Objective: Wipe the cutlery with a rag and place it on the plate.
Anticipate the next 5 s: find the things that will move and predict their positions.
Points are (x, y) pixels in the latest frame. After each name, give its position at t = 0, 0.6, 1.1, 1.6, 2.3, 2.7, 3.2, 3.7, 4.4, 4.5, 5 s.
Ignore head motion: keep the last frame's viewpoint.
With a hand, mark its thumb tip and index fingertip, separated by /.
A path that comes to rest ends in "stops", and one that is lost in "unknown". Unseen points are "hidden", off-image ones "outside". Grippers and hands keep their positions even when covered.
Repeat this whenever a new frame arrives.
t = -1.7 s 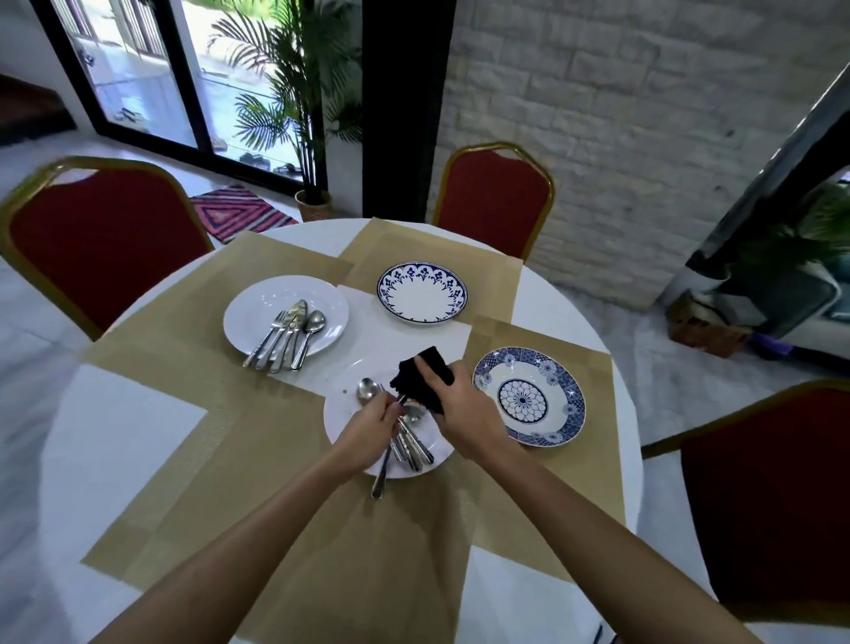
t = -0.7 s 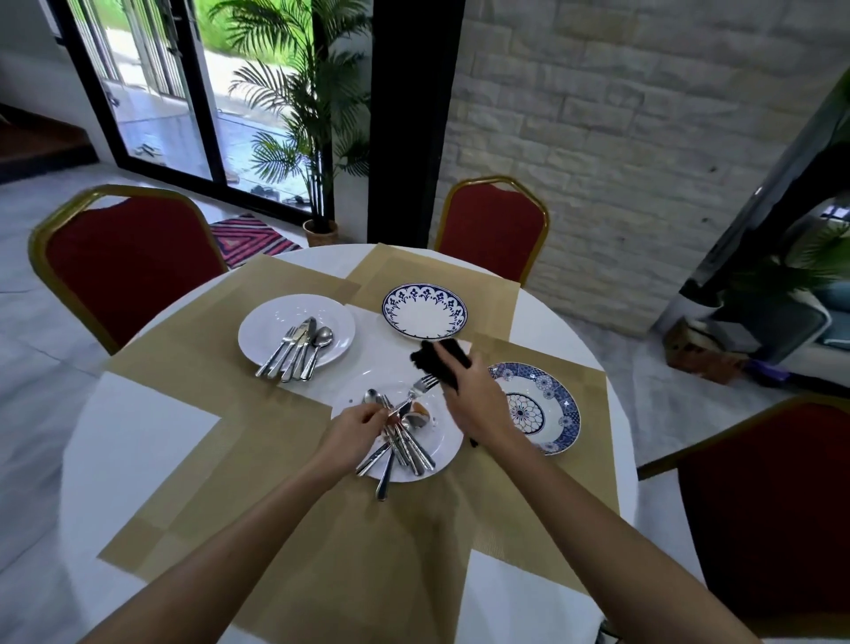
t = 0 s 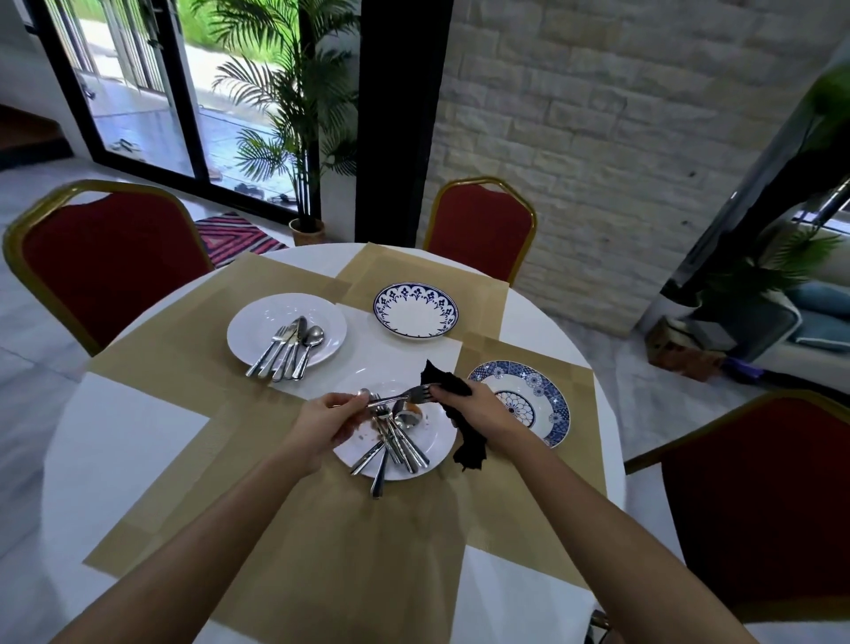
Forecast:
black rag: (454, 405) (440, 423) (425, 393) (456, 386) (466, 399) (420, 406) (469, 423) (438, 409) (442, 443) stops
silver fork: (381, 400) (336, 403) (413, 399) (421, 405) (430, 417) (413, 410) (399, 410) (336, 391) (271, 345) stops
left hand: (367, 394)/(364, 402) (370, 400)/(375, 405) (394, 416)/(403, 431) (391, 422)/(401, 436) (398, 436)/(392, 437) (397, 421)/(404, 433) (376, 409)/(382, 414) (338, 385)/(347, 393) (291, 346)/(283, 353) (291, 344)/(283, 351) (388, 410)/(366, 419)
right hand: (431, 390)/(434, 397) (414, 403)/(417, 410) (435, 412)/(416, 376) (459, 407)/(450, 365) (454, 385)/(455, 368) (429, 431)/(415, 385) (450, 416)/(450, 401) (446, 425)/(434, 396) (449, 481)/(446, 431) (446, 480)/(446, 430) (451, 474)/(440, 429)

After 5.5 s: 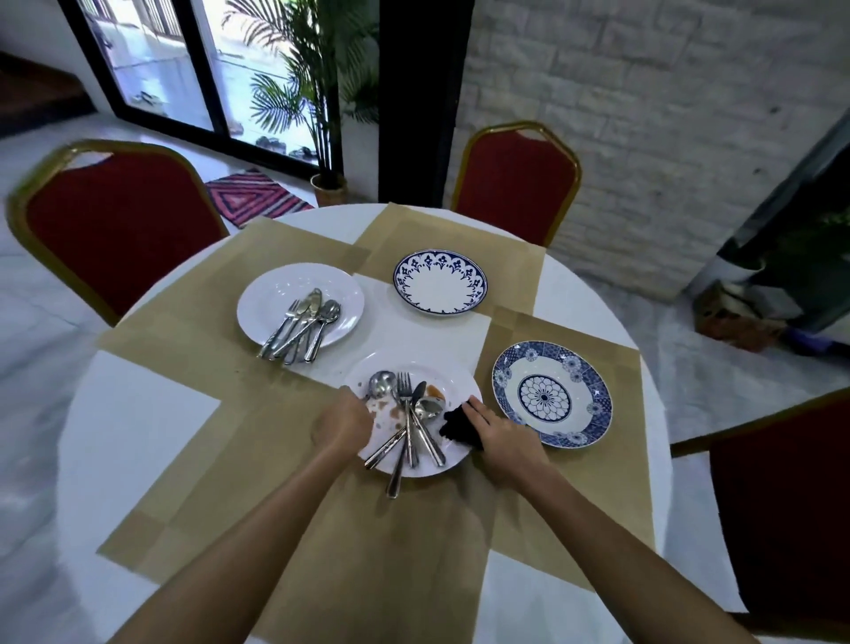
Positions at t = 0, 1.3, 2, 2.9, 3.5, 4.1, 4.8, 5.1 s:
black rag: (461, 425) (447, 381) (478, 346) (456, 412) (448, 408) (443, 417) (471, 368) (457, 373)
large silver spoon: (361, 405) (408, 394) (410, 393) (403, 408) (397, 411) (389, 401) (414, 385) (417, 401)
left hand: (353, 405)/(348, 407) (395, 389)/(413, 410) (397, 395)/(412, 407) (393, 405)/(394, 408) (386, 404)/(386, 415) (414, 407)/(423, 404) (419, 418)/(431, 415) (410, 428)/(424, 434)
right hand: (478, 436)/(463, 393) (477, 400)/(442, 363) (497, 375)/(479, 326) (459, 414)/(441, 392) (460, 428)/(448, 399) (460, 438)/(445, 398) (475, 380)/(475, 336) (476, 398)/(452, 352)

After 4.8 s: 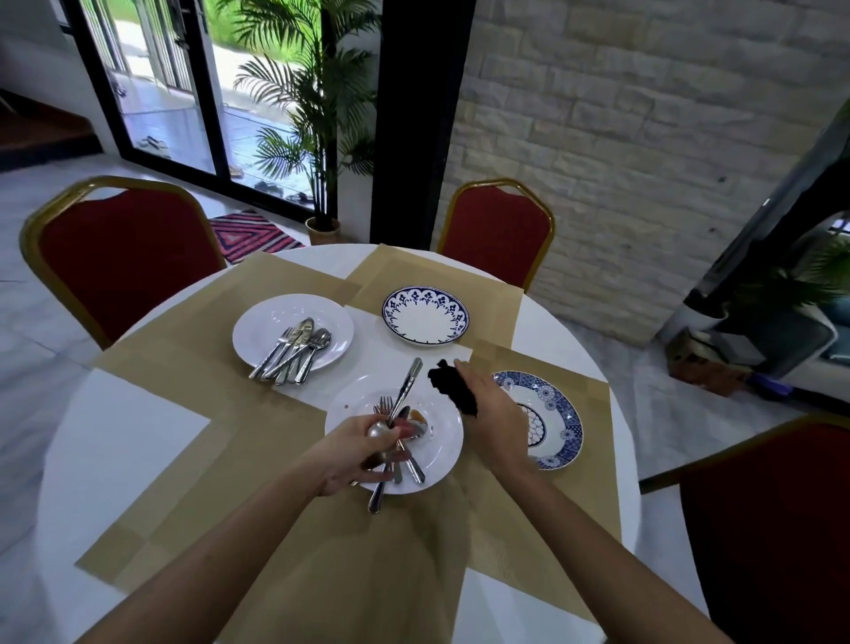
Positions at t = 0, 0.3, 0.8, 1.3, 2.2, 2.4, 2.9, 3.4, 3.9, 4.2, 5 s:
black rag: (452, 386) (438, 392) (450, 392) (445, 403) (457, 376) (428, 397) (444, 382) (412, 416) (444, 470) (444, 475) (439, 468)
large silver spoon: (398, 401) (401, 416) (427, 410) (430, 410) (425, 407) (425, 399) (394, 387) (314, 375) (267, 342) stops
left hand: (403, 431)/(414, 429) (394, 440)/(407, 445) (400, 421)/(408, 419) (395, 425)/(404, 422) (391, 419)/(408, 433) (393, 411)/(407, 427) (352, 370)/(380, 398) (321, 364)/(325, 371) (280, 349)/(269, 353) (270, 347)/(263, 356) (396, 434)/(380, 446)
right hand: (455, 398)/(456, 358) (456, 416)/(434, 371) (464, 417)/(443, 376) (457, 439)/(441, 387) (473, 397)/(452, 360) (453, 423)/(422, 380) (462, 394)/(449, 371) (440, 432)/(419, 403) (452, 513)/(446, 462) (452, 521)/(445, 463) (444, 489)/(433, 443)

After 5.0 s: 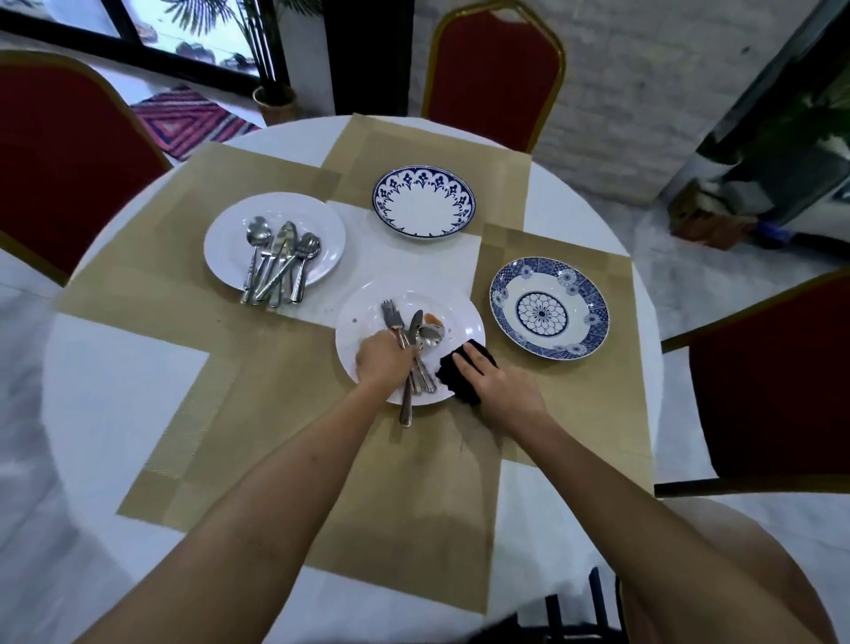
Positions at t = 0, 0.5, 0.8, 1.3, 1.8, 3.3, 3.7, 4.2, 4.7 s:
black rag: (464, 372) (478, 325) (440, 303) (454, 295) (498, 327) (474, 284) (477, 297) (473, 301) (479, 296)
silver fork: (408, 345) (394, 330) (406, 332) (418, 328) (403, 311) (436, 321) (441, 328) stops
left hand: (414, 344)/(399, 357) (395, 320)/(399, 333) (403, 323)/(422, 333) (404, 330)/(418, 348) (380, 301)/(377, 310) (423, 324)/(436, 334) (417, 339)/(434, 340) (440, 329)/(447, 352) (411, 329)/(437, 356)
right hand: (471, 391)/(454, 348) (480, 329)/(472, 296) (464, 328)/(431, 281) (476, 311)/(439, 277) (466, 322)/(464, 312) (483, 311)/(475, 253) (488, 319)/(474, 266) (496, 319)/(472, 290) (503, 317)/(479, 266)

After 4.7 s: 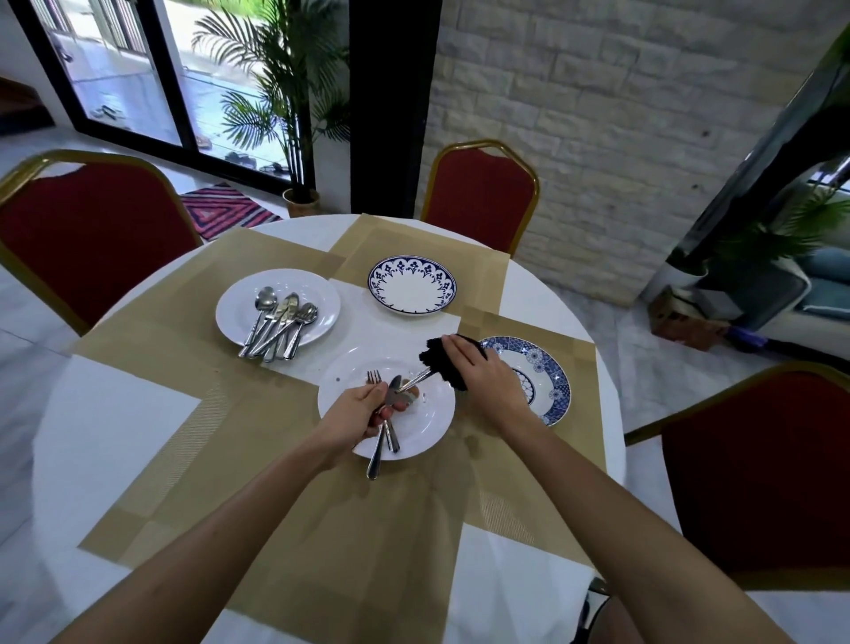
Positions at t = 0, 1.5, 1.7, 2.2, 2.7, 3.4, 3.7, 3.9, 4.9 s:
black rag: (448, 361) (443, 425) (444, 436) (437, 432) (434, 430) (422, 376) (431, 376) (435, 368) (421, 393)
silver fork: (412, 382) (293, 342) (276, 326) (271, 327) (266, 328) hidden hidden hidden hidden
silver fork: (385, 413) (385, 413) (385, 413) (385, 413) (385, 413) (394, 397) (398, 395) (395, 395) (391, 402)
left hand: (383, 382)/(402, 407) (296, 332)/(297, 344) (282, 323)/(278, 328) (274, 314)/(262, 316) (393, 402)/(372, 412) (393, 388)/(398, 407) (392, 390)/(395, 412) (390, 390)/(395, 406) (384, 400)/(396, 403)
right hand: (468, 381)/(447, 335) (462, 453)/(447, 413) (462, 456)/(446, 417) (448, 457)/(433, 415) (445, 458)/(434, 414) (439, 396)/(426, 352) (451, 409)/(426, 365) (452, 391)/(429, 351) (439, 411)/(412, 371)

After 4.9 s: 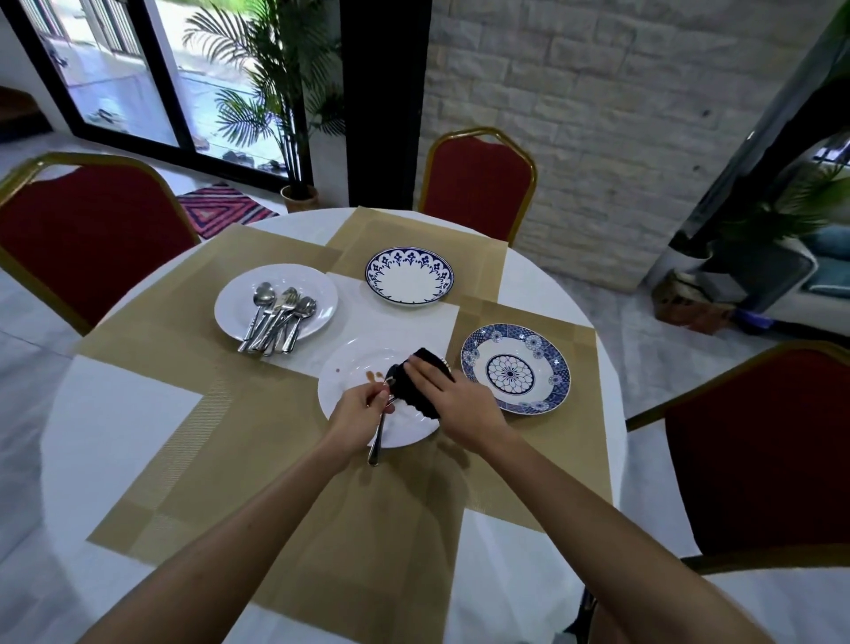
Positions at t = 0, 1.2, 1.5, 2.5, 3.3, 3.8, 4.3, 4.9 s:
black rag: (418, 381) (459, 385) (455, 352) (460, 356) (439, 383) (447, 394) (433, 400) (435, 417)
silver fork: (389, 392) (338, 382) (405, 381) (422, 380) (418, 382) (405, 376) (336, 343) (268, 323)
left hand: (382, 389)/(394, 392) (353, 389)/(367, 393) (393, 399)/(409, 406) (402, 385)/(422, 408) (410, 388)/(420, 396) (375, 347)/(385, 365) (330, 335)/(338, 345) (269, 317)/(260, 327)
right hand: (437, 399)/(409, 360) (464, 382)/(458, 362) (463, 360)/(461, 334) (472, 369)/(461, 333) (458, 396)/(434, 360) (431, 388)/(437, 385) (452, 423)/(437, 394) (446, 441)/(430, 400)

